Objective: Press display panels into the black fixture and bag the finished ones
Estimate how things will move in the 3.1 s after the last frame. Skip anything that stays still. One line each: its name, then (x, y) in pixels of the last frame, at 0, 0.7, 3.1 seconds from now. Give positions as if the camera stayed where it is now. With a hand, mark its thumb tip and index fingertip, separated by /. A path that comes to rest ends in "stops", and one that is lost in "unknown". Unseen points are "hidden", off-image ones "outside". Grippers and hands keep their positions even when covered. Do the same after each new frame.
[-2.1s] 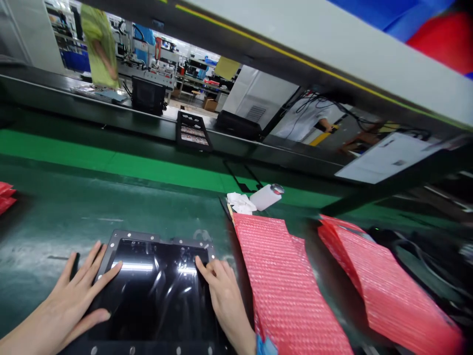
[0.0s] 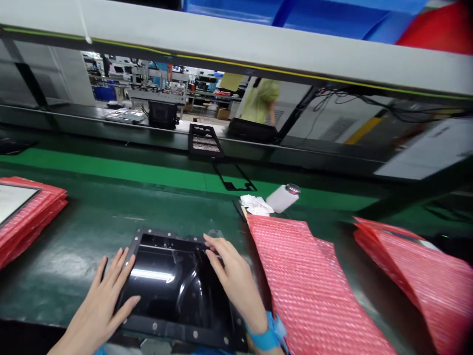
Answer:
black display panel: (180, 283) (179, 283) (140, 163)
thin black plastic bezel: (234, 177) (234, 177) (190, 168)
left hand: (135, 294)/(134, 258) (140, 334)/(128, 258) (195, 175)/(191, 171)
right hand: (211, 251)/(204, 236) (194, 243)/(183, 230) (368, 336)/(368, 314)

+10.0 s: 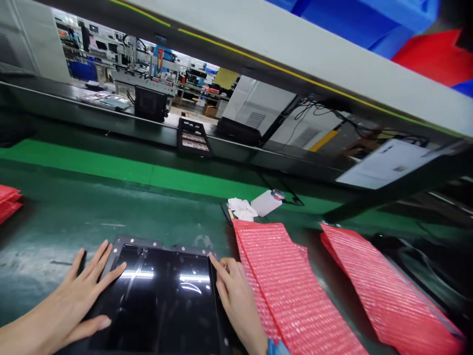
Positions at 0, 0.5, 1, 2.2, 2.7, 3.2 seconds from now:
black display panel: (161, 299) (162, 290) (158, 304) (160, 310) (164, 318) (163, 313)
left hand: (107, 306)/(126, 268) (117, 293)/(129, 263) (115, 296)/(125, 263) (108, 291)/(121, 261) (96, 337)/(123, 263) (107, 323)/(116, 274)
right hand: (222, 274)/(211, 255) (221, 275)/(203, 251) (228, 317)/(218, 287) (221, 316)/(218, 287) unknown

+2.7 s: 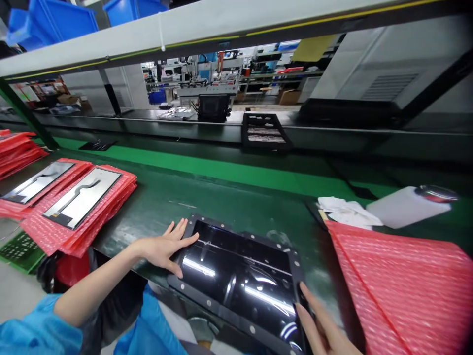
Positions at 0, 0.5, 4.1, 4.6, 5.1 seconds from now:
black display panel: (238, 279) (237, 278) (204, 156) stops
thin black plastic bezel: (351, 179) (351, 179) (285, 222) (233, 270) (230, 265)
left hand: (183, 276)/(198, 234) (189, 271)/(195, 239) (225, 207)/(244, 206) (200, 230)/(206, 239) (198, 233)/(208, 240)

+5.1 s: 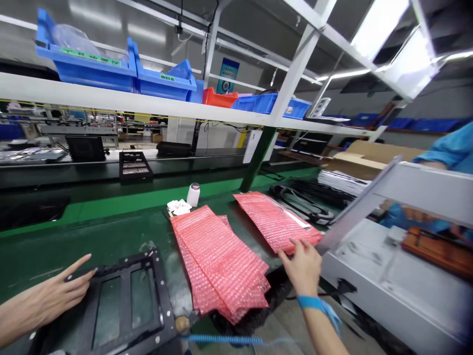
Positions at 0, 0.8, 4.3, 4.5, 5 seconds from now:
black display panel: hidden (274, 212) (67, 291) (72, 295) (49, 299)
pink bubble wrap bag: (277, 221) (224, 257) (117, 229) stops
right hand: (283, 245)/(289, 241) (215, 279)/(210, 275) unknown

